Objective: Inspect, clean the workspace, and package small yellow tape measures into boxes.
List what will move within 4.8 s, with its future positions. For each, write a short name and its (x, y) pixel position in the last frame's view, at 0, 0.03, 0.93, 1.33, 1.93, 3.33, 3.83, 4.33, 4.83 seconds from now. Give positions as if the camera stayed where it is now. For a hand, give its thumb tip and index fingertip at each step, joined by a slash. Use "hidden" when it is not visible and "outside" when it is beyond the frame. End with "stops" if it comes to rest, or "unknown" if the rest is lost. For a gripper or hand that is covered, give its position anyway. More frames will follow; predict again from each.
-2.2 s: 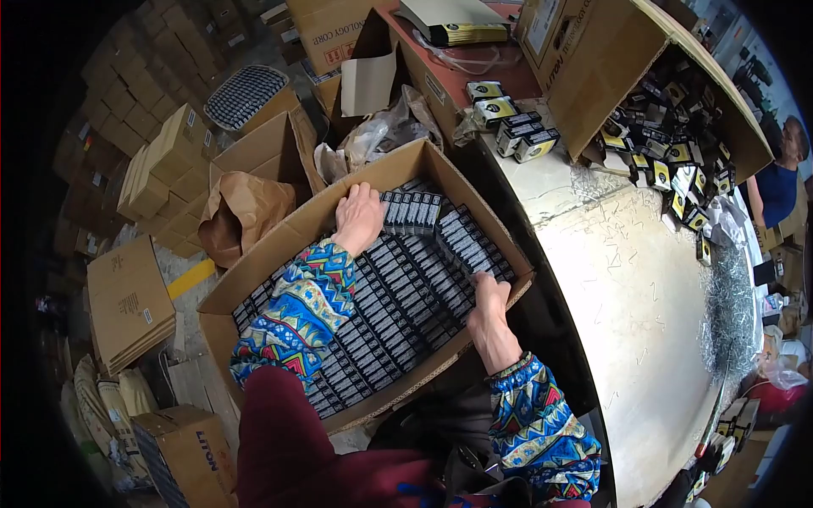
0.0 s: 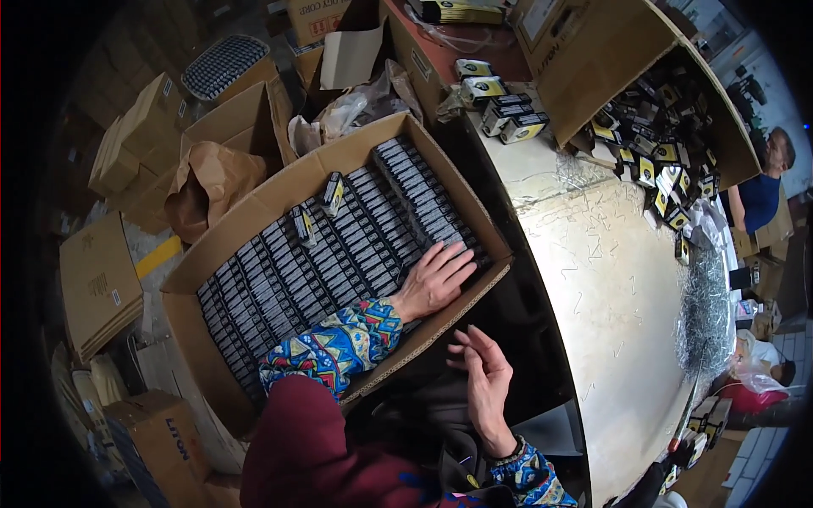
small black and yellow box: (333, 193) (333, 193) (333, 193) (333, 193) (335, 251) hidden hidden hidden hidden
small black and yellow box: (304, 225) (304, 225) (304, 225) (304, 225) (304, 225) (304, 225) (304, 225) (304, 225) (353, 209)
left hand: (459, 281)/(471, 261) (459, 281)/(471, 260) (467, 275)/(479, 247) (466, 277)/(474, 248) (458, 281)/(467, 253) (455, 272)/(470, 267) (441, 204)/(397, 195) (423, 198)/(385, 184) (355, 218)/(342, 202)
right hand: (469, 346)/(468, 325) (469, 347)/(468, 327) (462, 339)/(455, 322) (399, 267)/(389, 244) (342, 286)/(330, 261) (446, 393)/(443, 376) (453, 405)/(451, 391) (438, 401)/(433, 387) (462, 415)/(460, 403)

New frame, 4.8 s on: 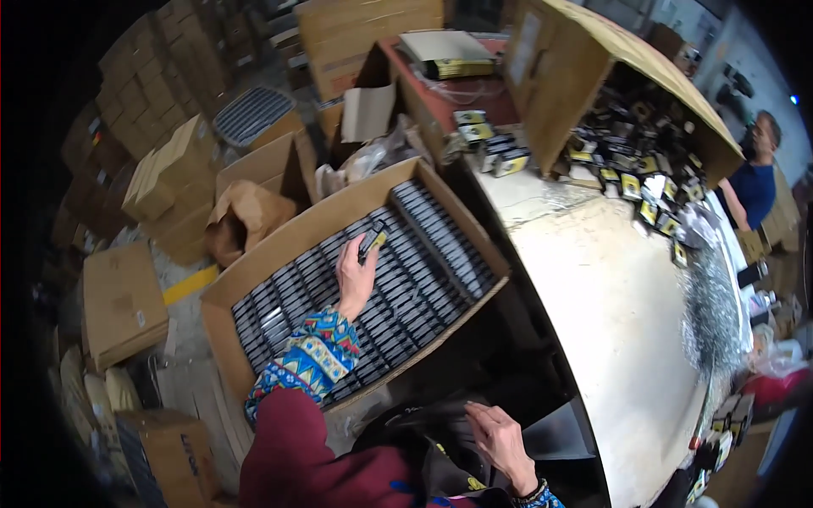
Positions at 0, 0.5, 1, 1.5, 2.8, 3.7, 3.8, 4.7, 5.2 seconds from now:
small black and yellow box: (372, 240) (516, 171) stops
crumpled paper sheet: (699, 229) (699, 229) (699, 229) (699, 229) (699, 229) (710, 263) (707, 265) (681, 262) (658, 253)
metal hand rake with red-tipped handle: (700, 413) (700, 413) (700, 413) (700, 413) (700, 413) (685, 439) (685, 448) (730, 425) (754, 398)
tangled clump of metal pins: (711, 314) (711, 314) (711, 314) (711, 314) (711, 314) (683, 340) (687, 348) stops
left hand: (374, 249)/(363, 235) (512, 179)/(516, 155) (466, 463)/(466, 453) (486, 412)/(489, 420) (681, 275)/(687, 250) (704, 279)/(695, 268) (701, 279)/(699, 270) (679, 272)/(681, 254) (669, 256)/(668, 241)
right hand: (471, 420)/(469, 407) (474, 456)/(476, 442) (534, 445)/(544, 441) (539, 490)/(545, 489) (670, 416)/(673, 417) (681, 471)/(680, 466) (679, 482)/(679, 475) (739, 430)/(728, 438) (758, 364)/(745, 377)

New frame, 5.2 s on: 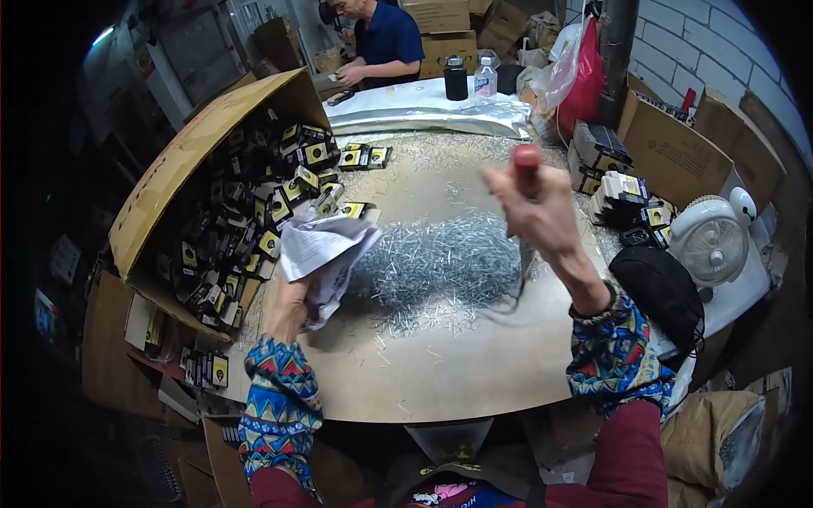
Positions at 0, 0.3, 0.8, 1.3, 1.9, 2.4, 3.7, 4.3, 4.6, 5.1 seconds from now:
crumpled paper sheet: (325, 254) (349, 192) (340, 6) (245, 143) (257, 79) (314, 53) (365, 148) (346, 201) stops
metal hand rake with red-tipped handle: (526, 210) (555, 205) (536, 216) (585, 162) (570, 82) (583, 62) (553, 155) (553, 217) stops
tangled clump of metal pins: (438, 262) (445, 253) (457, 119) (400, 130) (385, 131) (439, 110) (435, 173) stops
small black and yellow box: hidden hidden hidden hidden hidden hidden hidden (316, 178) (316, 299) (423, 463)
left hand: (326, 249)/(321, 232) (343, 194)/(333, 174) outside/(334, 5) (249, 154)/(236, 152) (257, 83)/(236, 80) (309, 42)/(282, 34) (355, 162)/(362, 176) (328, 221)/(326, 211) (328, 321)/(308, 286) (418, 456)/(417, 448)
right hand: (486, 173)/(499, 198) (529, 154)/(529, 173) (578, 155)/(568, 169) (655, 119)/(643, 130) outside/(628, 4) outside (600, 126)/(590, 133) (462, 300)/(450, 284) (459, 338)/(445, 321) (425, 355)/(424, 319)

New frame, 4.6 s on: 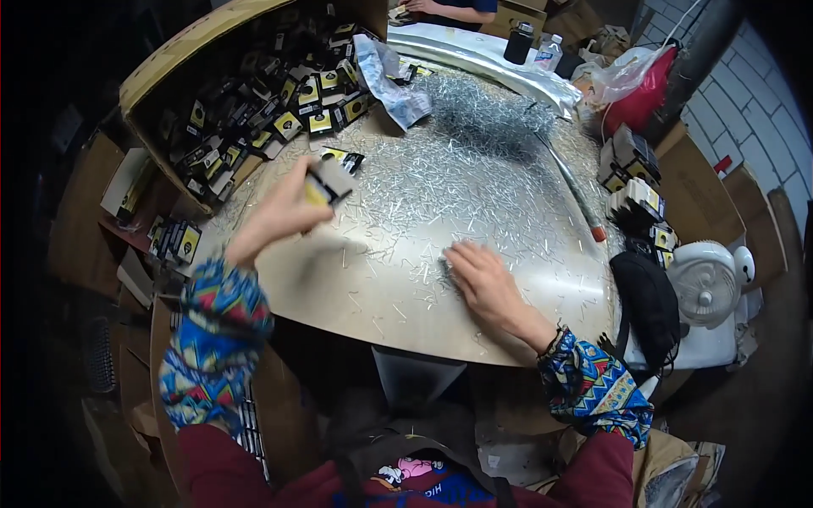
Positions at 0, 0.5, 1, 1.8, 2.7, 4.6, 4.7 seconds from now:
small black and yellow box: (325, 184) (371, 399) (403, 424) (376, 417) (382, 381) (380, 372) (381, 372)
left hand: (330, 210)/(321, 169) (368, 390)/(369, 381) (403, 411)/(404, 400) (389, 428)/(364, 392) (399, 397)/(357, 351) (398, 383)/(369, 351) (398, 382)/(369, 349)
right hand: (455, 274)/(447, 252) (416, 280)/(426, 243) (411, 376)/(417, 342) (409, 424)/(399, 403) (401, 394)/(396, 369) (397, 376)/(392, 359) (395, 376)/(390, 360)

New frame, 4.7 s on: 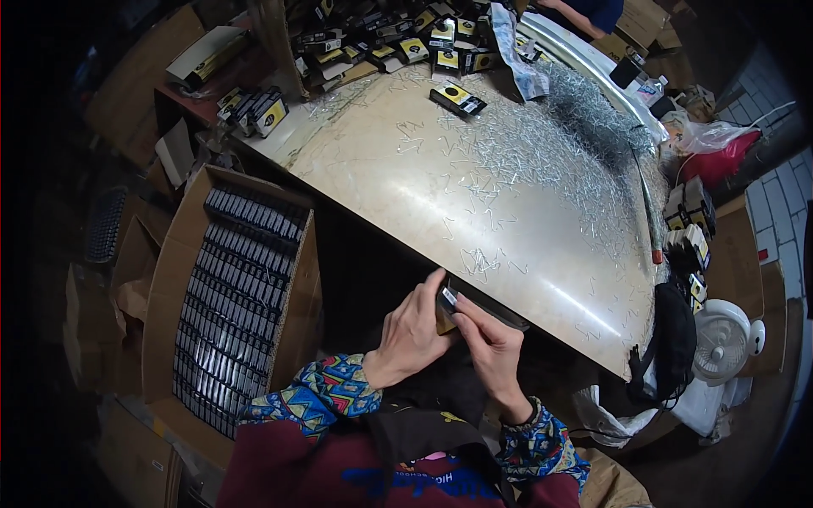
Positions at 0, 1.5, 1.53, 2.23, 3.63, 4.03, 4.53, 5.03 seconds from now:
small black and yellow box: (446, 309) (271, 121) stops
small black and yellow box: (457, 100) (457, 100) (457, 100) (462, 102) (437, 365) (436, 364) (406, 360) (467, 302)
left hand: (451, 326)/(443, 282) (381, 112)/(392, 83) (402, 113)/(417, 84) (467, 112)/(457, 100) (447, 383)/(437, 347) (451, 382)/(431, 350) (418, 376)/(408, 327) (457, 338)/(446, 273)
right hand: (459, 318)/(459, 300) (481, 227)/(485, 197) (474, 208)/(477, 180) (541, 245)/(549, 220) (492, 333)/(487, 304) (456, 381)/(441, 358) (461, 355)/(457, 336) (498, 303)/(497, 296)

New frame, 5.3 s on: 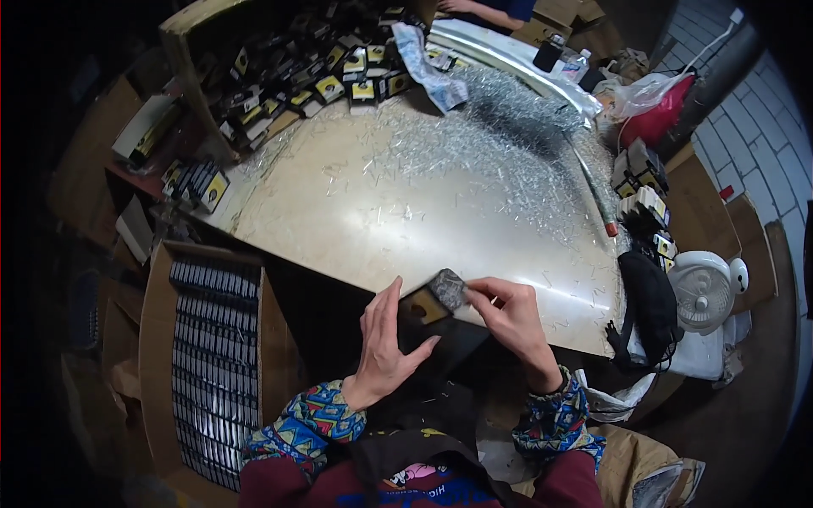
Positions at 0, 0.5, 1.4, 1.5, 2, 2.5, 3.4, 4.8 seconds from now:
small black and yellow box: (433, 300) (433, 294) (430, 283) (438, 283) (448, 255) (442, 242) (445, 250) (428, 289)
left hand: (430, 339)/(397, 282) (437, 320)/(415, 266) (441, 309)/(418, 247) (442, 309)/(426, 243) (447, 284)/(430, 229) (453, 268)/(423, 222) (444, 276)/(426, 226) (434, 305)/(417, 261)
right hand: (472, 291)/(469, 282) (450, 301)/(452, 269) (485, 253)/(480, 244) (461, 270)/(458, 261) (500, 232)/(495, 234) (465, 254)/(461, 240) (473, 234)/(470, 234) (440, 282)/(439, 271)

